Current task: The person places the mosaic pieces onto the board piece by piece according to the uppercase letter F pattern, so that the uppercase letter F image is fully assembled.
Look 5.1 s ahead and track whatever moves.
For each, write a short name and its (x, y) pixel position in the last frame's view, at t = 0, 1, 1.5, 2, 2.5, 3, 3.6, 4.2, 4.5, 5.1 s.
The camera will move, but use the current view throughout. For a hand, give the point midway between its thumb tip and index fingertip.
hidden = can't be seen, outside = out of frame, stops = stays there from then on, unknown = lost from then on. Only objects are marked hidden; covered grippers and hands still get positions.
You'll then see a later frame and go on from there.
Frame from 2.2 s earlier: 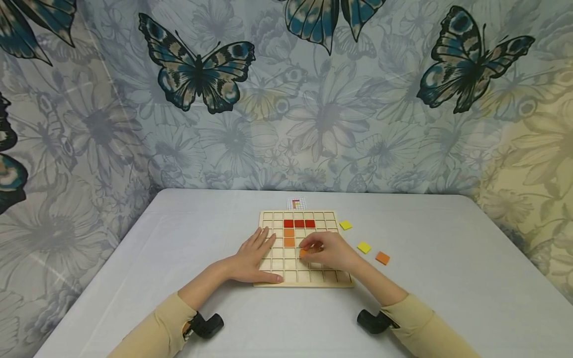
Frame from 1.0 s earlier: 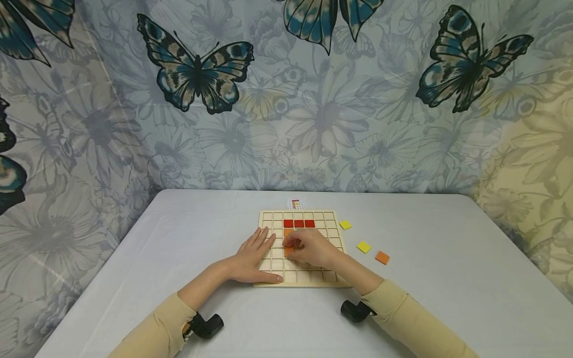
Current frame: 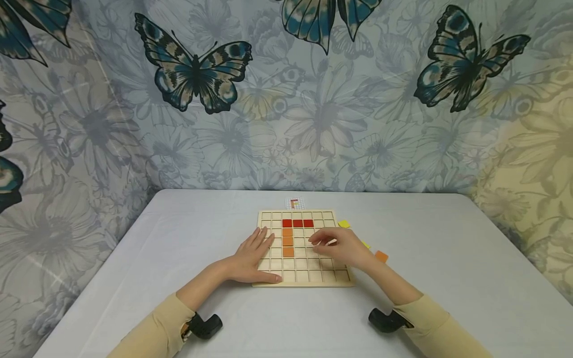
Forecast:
orange square tile: (381, 257) hidden hidden (380, 256) (376, 255) (357, 253) (332, 255) (311, 258) (301, 261) (291, 262)
right hand: (320, 247) (366, 250) (382, 254) (386, 258) (380, 256) (362, 253) (338, 256) (316, 259) (305, 262) (296, 263)

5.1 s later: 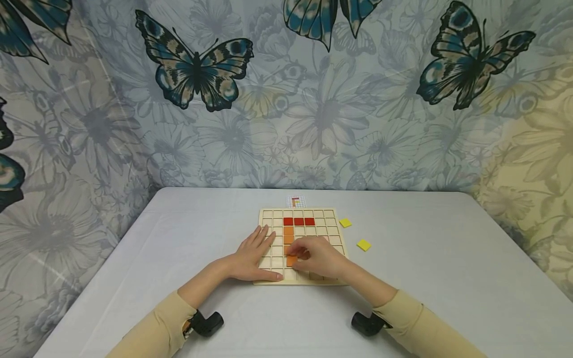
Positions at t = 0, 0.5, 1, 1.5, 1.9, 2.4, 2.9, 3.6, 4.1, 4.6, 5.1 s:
yellow square tile: (346, 223) (346, 223) (346, 223) (346, 223) (346, 223) (345, 222) (346, 222) (337, 224) (325, 228) (313, 234) (305, 238)
right hand: (297, 261) (296, 260) (315, 244) (339, 229) (348, 222) (351, 220) (354, 221) (346, 223) (332, 227) (320, 235) (312, 240)

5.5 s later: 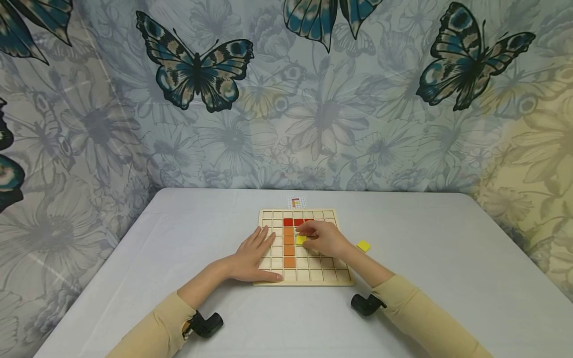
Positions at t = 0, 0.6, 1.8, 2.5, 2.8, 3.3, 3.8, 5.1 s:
yellow square tile: (364, 246) (364, 246) hidden (361, 244) (358, 243) (355, 243) (350, 241) (315, 239)
right hand: (308, 240) (313, 239) (359, 239) (366, 243) (363, 242) (362, 243) (356, 239) (320, 239)

